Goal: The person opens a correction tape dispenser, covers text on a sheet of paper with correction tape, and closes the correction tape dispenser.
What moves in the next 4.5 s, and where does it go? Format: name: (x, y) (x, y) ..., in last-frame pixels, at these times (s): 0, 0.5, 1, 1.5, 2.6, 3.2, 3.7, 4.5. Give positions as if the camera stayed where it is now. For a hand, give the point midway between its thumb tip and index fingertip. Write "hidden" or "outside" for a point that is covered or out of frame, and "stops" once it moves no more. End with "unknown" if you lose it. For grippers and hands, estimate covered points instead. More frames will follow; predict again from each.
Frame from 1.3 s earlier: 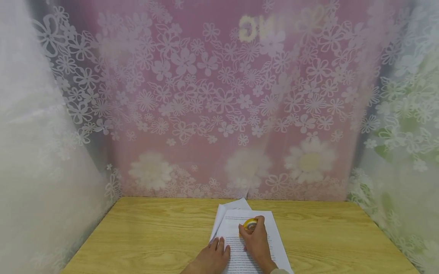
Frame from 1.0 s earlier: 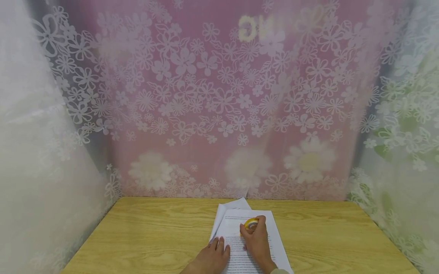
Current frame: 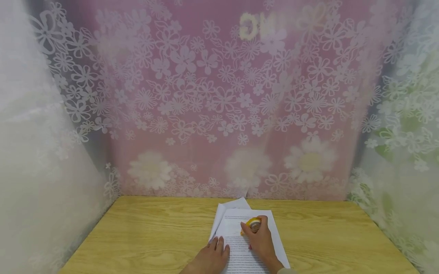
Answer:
yellow correction tape dispenser: (253, 224) (252, 224) (254, 224) (256, 224) (258, 224) (258, 224) (260, 224) (266, 223)
right hand: (252, 219) (252, 221) (254, 220) (257, 220) (258, 219) (258, 219) (260, 220) (266, 218)

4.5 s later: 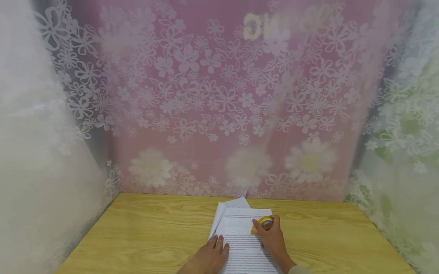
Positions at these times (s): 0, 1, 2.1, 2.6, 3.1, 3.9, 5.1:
yellow correction tape dispenser: (265, 222) (262, 223) (267, 223) (273, 222) (270, 223) (270, 223) (274, 223)

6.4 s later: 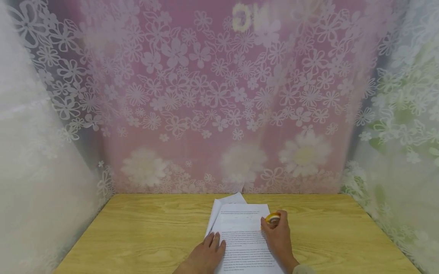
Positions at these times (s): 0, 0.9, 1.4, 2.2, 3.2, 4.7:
yellow correction tape dispenser: (272, 218) (273, 218) (275, 218) (264, 214) (233, 220) (232, 220)
right hand: (274, 214) (273, 213) (275, 214) (264, 207) (234, 215) (233, 216)

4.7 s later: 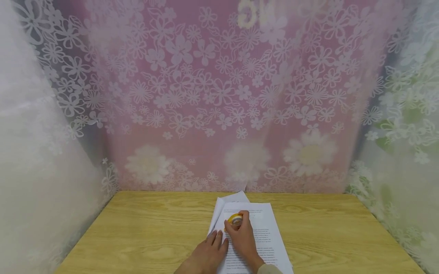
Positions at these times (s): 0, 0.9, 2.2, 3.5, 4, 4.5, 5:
yellow correction tape dispenser: (235, 219) (240, 218) (240, 219) (242, 218) stops
right hand: (236, 215) (240, 214) (241, 215) (243, 215) stops

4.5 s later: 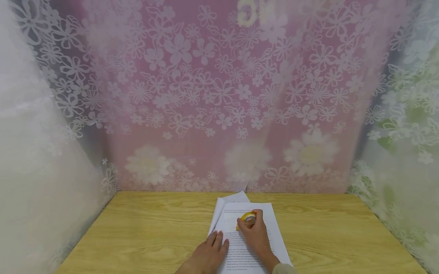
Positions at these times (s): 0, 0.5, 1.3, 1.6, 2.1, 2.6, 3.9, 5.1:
yellow correction tape dispenser: (248, 218) (246, 219) (249, 219) (255, 218) (251, 220) (252, 220) (255, 220) (266, 218)
right hand: (249, 214) (246, 216) (249, 215) (255, 213) (250, 215) (252, 216) (254, 215) (266, 212)

